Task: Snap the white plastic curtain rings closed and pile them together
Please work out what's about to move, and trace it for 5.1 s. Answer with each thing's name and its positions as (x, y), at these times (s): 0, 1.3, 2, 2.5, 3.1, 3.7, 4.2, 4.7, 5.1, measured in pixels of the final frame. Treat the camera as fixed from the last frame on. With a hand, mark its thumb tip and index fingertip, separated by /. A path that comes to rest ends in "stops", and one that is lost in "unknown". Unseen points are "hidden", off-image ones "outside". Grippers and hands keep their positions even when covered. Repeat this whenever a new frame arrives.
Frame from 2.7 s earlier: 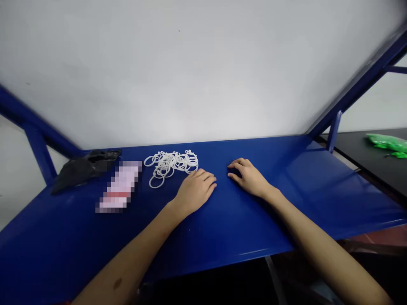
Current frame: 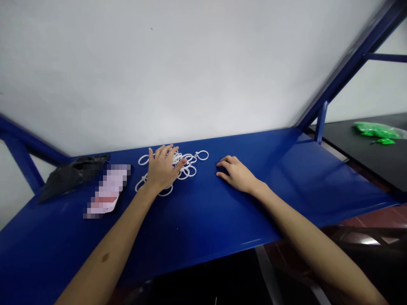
pile of white curtain rings: (173, 167) (161, 169) stops
white plastic curtain ring: (202, 155) (205, 170) (203, 171) (204, 177) (211, 172) (235, 158) stops
white plastic curtain ring: hidden hidden hidden hidden hidden hidden (200, 169) (204, 175) (206, 175)
left hand: (186, 158)/(179, 148) (199, 167)/(196, 164) (199, 167)/(199, 164) (201, 173)/(201, 175) (200, 172)/(203, 167) (190, 167)/(191, 166) (200, 176)/(204, 177) (203, 179)/(207, 180) (199, 179)/(205, 170)
right hand: (218, 173)/(217, 166) (203, 179)/(206, 174) (208, 170)/(208, 166) (211, 175)/(209, 180) (213, 168)/(212, 170) (227, 157)/(227, 153) (211, 173)/(205, 167) (211, 173)/(203, 169) (210, 177)/(209, 178)

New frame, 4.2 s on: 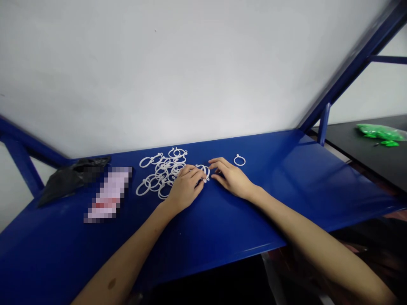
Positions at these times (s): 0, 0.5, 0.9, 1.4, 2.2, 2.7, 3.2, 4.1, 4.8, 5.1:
white plastic curtain ring: (203, 172) (206, 178) (208, 178) (221, 158) (205, 178) (207, 180) (238, 157) (231, 160) stops
white plastic curtain ring: (200, 171) (205, 177) (205, 177) (205, 176) hidden hidden (206, 180) (208, 173) (208, 176) (208, 178)
left hand: (203, 179)/(207, 180) (205, 182)/(210, 183) (201, 182)/(207, 172) (194, 178)/(206, 175) (204, 175)/(207, 177) (206, 179)/(208, 183) (207, 186)/(205, 188) (204, 175)/(203, 173) (203, 177)/(208, 166) (202, 179)/(209, 166)
right hand: (214, 176)/(208, 170) (213, 176)/(205, 172) (213, 180)/(212, 181) (224, 162)/(223, 165) (210, 177)/(212, 179) (212, 178)/(209, 182) (240, 153)/(240, 151) (214, 172)/(209, 171) (213, 176)/(212, 179) (213, 179)/(210, 179)

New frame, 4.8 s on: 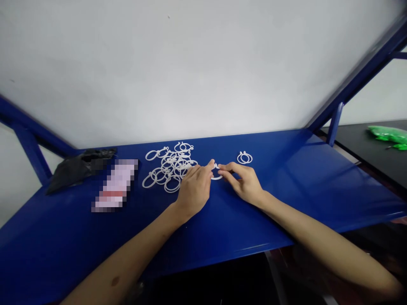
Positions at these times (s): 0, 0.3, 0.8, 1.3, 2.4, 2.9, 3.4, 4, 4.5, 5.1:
white plastic curtain ring: (216, 172) (216, 174) (215, 175) (218, 176) (247, 155) stops
white plastic curtain ring: (187, 147) (187, 147) (187, 147) (187, 147) (189, 148) (195, 139) (217, 177) (215, 181) (239, 156) hidden
white plastic curtain ring: hidden hidden hidden hidden hidden hidden hidden hidden (200, 175) (217, 174)
left hand: (210, 173)/(216, 161) (210, 174)/(217, 162) (210, 175)/(217, 165) (216, 179)/(217, 168) (192, 150)/(191, 144) (198, 140)/(198, 139) (209, 166)/(208, 169) (206, 176)/(212, 179) (208, 178)/(202, 172) (216, 180)/(215, 180)
right hand: (221, 172)/(220, 175) (221, 174)/(218, 175) (221, 177)/(216, 176) (221, 172)/(216, 172) (245, 150)/(242, 148) (240, 151)/(234, 149) (220, 175)/(214, 173) (219, 182)/(214, 186) (238, 152)/(235, 153) (219, 169)/(216, 168)

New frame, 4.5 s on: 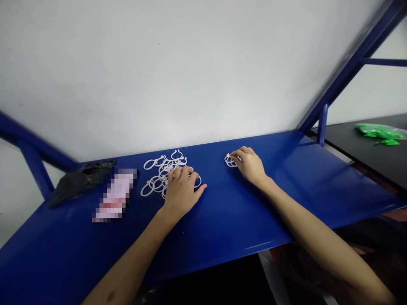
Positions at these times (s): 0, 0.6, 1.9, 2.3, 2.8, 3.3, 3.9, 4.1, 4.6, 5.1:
white plastic curtain ring: (196, 180) (211, 178) (222, 172) (233, 162) hidden hidden hidden hidden hidden hidden
white plastic curtain ring: hidden hidden hidden hidden (203, 177) (207, 180) (212, 187) (213, 187) (213, 182) (209, 181)
left hand: (204, 183)/(198, 178) (211, 184)/(210, 185) (193, 173)/(192, 169) (186, 173)/(186, 170) (200, 178)/(204, 171) (206, 185)/(206, 170) (197, 178)/(201, 177) (196, 177)/(199, 176) (193, 184)/(202, 166) (205, 178)/(207, 181)
right hand: (231, 156)/(229, 157) (213, 174)/(211, 173) (221, 167)/(219, 169) (234, 157)/(233, 152) (211, 184)/(206, 171) (212, 179)/(210, 177) (212, 181)/(208, 181) (213, 181)/(209, 181) (215, 176)/(212, 177) (212, 179)/(212, 181)

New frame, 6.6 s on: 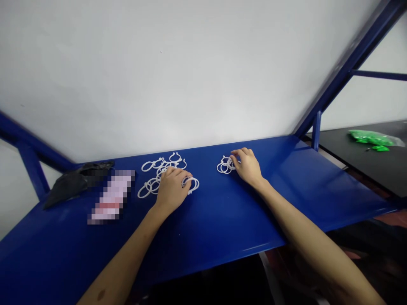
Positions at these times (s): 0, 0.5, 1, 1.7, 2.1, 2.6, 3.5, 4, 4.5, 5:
white plastic curtain ring: (193, 183) (195, 178) (199, 182) (210, 181) (211, 182) (206, 180) (202, 186) (203, 187) (224, 162) (239, 157)
white plastic curtain ring: hidden (194, 181) (197, 186) (204, 186) (207, 189) (205, 191) (205, 191) (205, 191) (205, 191) (204, 184)
left hand: (190, 180)/(193, 180) (191, 173)/(193, 176) (196, 177)/(199, 180) (198, 181)/(201, 174) (202, 185)/(206, 183) (201, 177)/(201, 174) (200, 184)/(204, 187) (203, 183)/(206, 188) (195, 185)/(211, 180) (203, 191)/(207, 193)
right hand: (232, 156)/(231, 155) (210, 180)/(205, 172) (208, 185)/(201, 180) (214, 177)/(210, 178) (213, 175)/(211, 176) (213, 177)/(207, 177) (211, 184)/(209, 190) (212, 186)/(209, 192) (226, 158)/(224, 160) (238, 153)/(236, 152)

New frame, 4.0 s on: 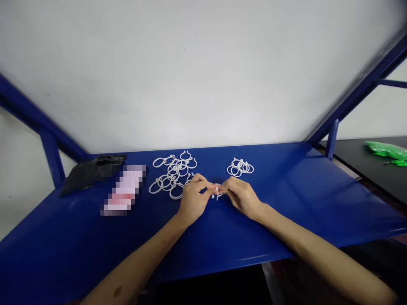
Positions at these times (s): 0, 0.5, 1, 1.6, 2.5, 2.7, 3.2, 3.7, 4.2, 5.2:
white plastic curtain ring: (218, 189) (239, 165) (251, 161) (255, 163) stops
white plastic curtain ring: (217, 194) (217, 194) (217, 186) (214, 182) (221, 182) (244, 159) (253, 162) hidden hidden hidden
white plastic curtain ring: hidden hidden hidden hidden hidden hidden (197, 170) (204, 168) (217, 179) (222, 179)
left hand: (215, 185)/(218, 190) (206, 186)/(223, 182) (215, 192)/(218, 195) (210, 178)/(215, 174) (213, 182)/(216, 175) (200, 173)/(201, 164) (203, 176)/(200, 175) (202, 174)/(202, 177) (213, 174)/(214, 176) (213, 180)/(215, 180)
right hand: (225, 188)/(221, 194) (240, 161)/(237, 163) (250, 157)/(248, 156) (220, 184)/(217, 179) (223, 180)/(218, 178) (245, 157)/(240, 156) (251, 159)/(249, 160) (238, 163)/(236, 162) (223, 180)/(219, 175) (226, 178)/(217, 176)

